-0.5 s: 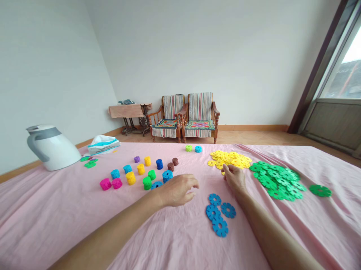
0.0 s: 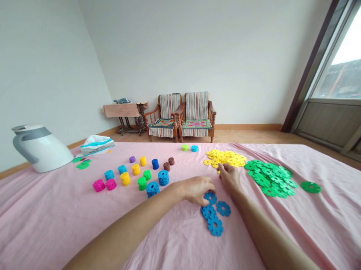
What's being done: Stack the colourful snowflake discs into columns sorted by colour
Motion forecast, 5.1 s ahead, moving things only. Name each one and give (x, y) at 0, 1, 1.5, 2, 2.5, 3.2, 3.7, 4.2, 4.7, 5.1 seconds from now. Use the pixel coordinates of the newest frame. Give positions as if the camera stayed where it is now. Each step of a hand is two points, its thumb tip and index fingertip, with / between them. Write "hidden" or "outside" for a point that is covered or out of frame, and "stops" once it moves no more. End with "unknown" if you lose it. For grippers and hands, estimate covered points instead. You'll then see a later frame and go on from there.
blue snowflake disc: (210, 198) (211, 200) (203, 196) (150, 182) (151, 189) stops
blue snowflake disc: (223, 208) (223, 208) (223, 208) (223, 208) (223, 208) (223, 208) (222, 208) (196, 191) (148, 189) (167, 180)
left hand: (208, 204)/(216, 197) (212, 214)/(212, 196) (201, 208)/(206, 193) (145, 189)/(153, 180) (146, 195)/(152, 187) (145, 182)/(144, 172) (145, 182)/(146, 176) (133, 182)/(134, 184) (147, 189)/(146, 201) (138, 177)/(136, 171)
right hand: (220, 164)/(218, 172) (218, 165)/(217, 173) (219, 165)/(217, 173) (218, 166)/(217, 173) (218, 166)/(218, 173) (215, 176)/(216, 179) (221, 214)/(215, 205) (193, 186)/(198, 191) (150, 206)/(148, 189) (161, 185)/(168, 177)

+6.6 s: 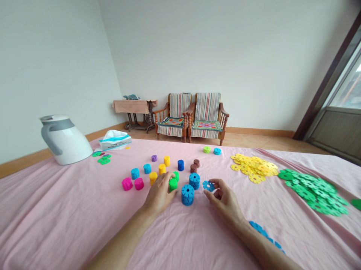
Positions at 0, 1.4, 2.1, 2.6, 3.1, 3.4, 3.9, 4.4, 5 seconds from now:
blue snowflake disc: (209, 185) (195, 176) (195, 176) (195, 176) (195, 176) (195, 176) hidden hidden hidden
blue snowflake disc: hidden hidden (255, 231) (215, 201) (217, 197) (208, 179) (194, 174) stops
blue snowflake disc: (255, 226) (255, 226) (250, 225) (209, 199) stops
blue snowflake disc: (275, 245) (275, 245) (264, 242) (218, 206) stops
left hand: (174, 189)/(177, 178) (164, 177)/(167, 167) (169, 178)/(171, 170) (168, 177)/(171, 172) (175, 183)/(178, 176) (175, 186)/(175, 177) stops
right hand: (207, 190)/(209, 184) (201, 194)/(199, 186) (264, 247)/(247, 221) (220, 211)/(214, 195) (220, 204)/(219, 196) (208, 183)/(209, 178) (194, 179)/(195, 171) (208, 181)/(207, 177) (212, 203)/(210, 198)

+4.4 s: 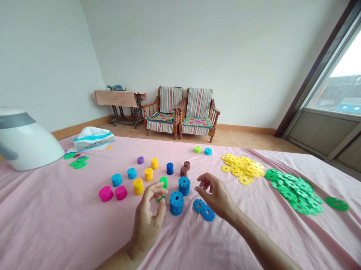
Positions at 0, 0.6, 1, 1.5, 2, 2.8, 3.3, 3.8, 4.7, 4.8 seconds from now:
blue snowflake disc: (199, 205) (199, 207) (196, 206) (178, 202) (186, 189) (184, 181) stops
blue snowflake disc: (208, 213) (208, 213) (208, 213) (208, 213) (208, 213) (208, 213) (208, 213) (178, 202) (178, 196) (177, 196)
left hand: (163, 198)/(163, 187) (163, 198)/(165, 188) (166, 199)/(167, 191) (177, 206)/(172, 219) (161, 193)/(166, 184) (161, 196)/(165, 182) (165, 196)/(167, 187) (177, 206)/(171, 220) (156, 195)/(161, 184) (156, 195)/(162, 186)
right hand: (199, 189)/(198, 184) (203, 212)/(201, 207) (200, 206)/(199, 206) (183, 224)/(180, 203) (185, 200)/(188, 188) (197, 197)/(198, 197) (217, 217)/(211, 210) (181, 220)/(178, 204) (176, 205)/(178, 188) (175, 205)/(177, 190)

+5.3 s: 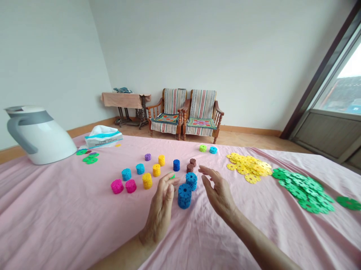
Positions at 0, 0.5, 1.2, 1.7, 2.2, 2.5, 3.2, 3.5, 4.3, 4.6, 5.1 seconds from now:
left hand: (171, 185)/(175, 175) (169, 185)/(174, 177) (171, 185)/(175, 177) (174, 196)/(179, 184) outside/(257, 268) outside outside unknown
right hand: (205, 177)/(199, 169) (202, 185)/(185, 174) (199, 185)/(185, 180) (218, 177)/(217, 164) (262, 217)/(256, 196) (288, 222)/(276, 203) (316, 217)/(335, 213) (327, 217)/(343, 218) (332, 217)/(347, 212) (301, 208)/(300, 197) (239, 194)/(237, 188)

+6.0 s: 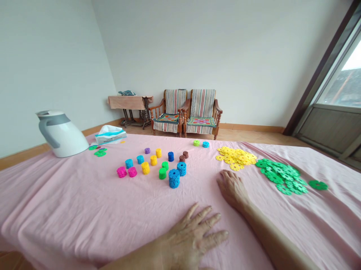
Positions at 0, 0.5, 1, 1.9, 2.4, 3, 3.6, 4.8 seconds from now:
pile of yellow snowflake discs: (236, 157) (236, 157) (236, 157) (236, 156) (226, 169) (223, 182) (224, 182) (230, 183)
left hand: outside/(230, 236) (223, 221)/(222, 216) (210, 196)/(216, 196) (209, 200)/(214, 197) (205, 189)/(209, 174) (210, 190)/(211, 177) (209, 191)/(212, 176) (213, 192)/(212, 176)
right hand: (220, 178)/(220, 175) (221, 178)/(220, 175) (220, 176)/(221, 176) (215, 150)/(220, 148) (218, 177)/(216, 166) (236, 149)/(243, 148) (226, 161)/(231, 157) (230, 150)/(231, 150)

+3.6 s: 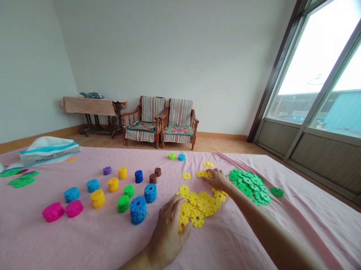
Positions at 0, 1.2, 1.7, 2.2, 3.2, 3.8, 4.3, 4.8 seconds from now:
pile of yellow snowflake discs: (200, 205) (206, 208) (204, 209) (204, 219) (204, 219) (196, 232) (190, 232) (190, 228)
yellow snowflake disc: hidden hidden hidden hidden (173, 191) (173, 191) (176, 194) (179, 198)
left hand: (182, 222)/(186, 201) (187, 223)/(186, 201) (186, 224)/(184, 200) (184, 212)/(180, 195) (183, 213)/(180, 194) (186, 216)/(182, 197) (179, 212)/(171, 192) (182, 216)/(177, 194)
right hand: (202, 177)/(206, 172) (206, 165)/(207, 164) (195, 174)/(195, 172) (189, 200)/(186, 196) (212, 184)/(208, 185) (195, 197)/(189, 198) (172, 191)/(164, 192) (177, 202)/(176, 197)

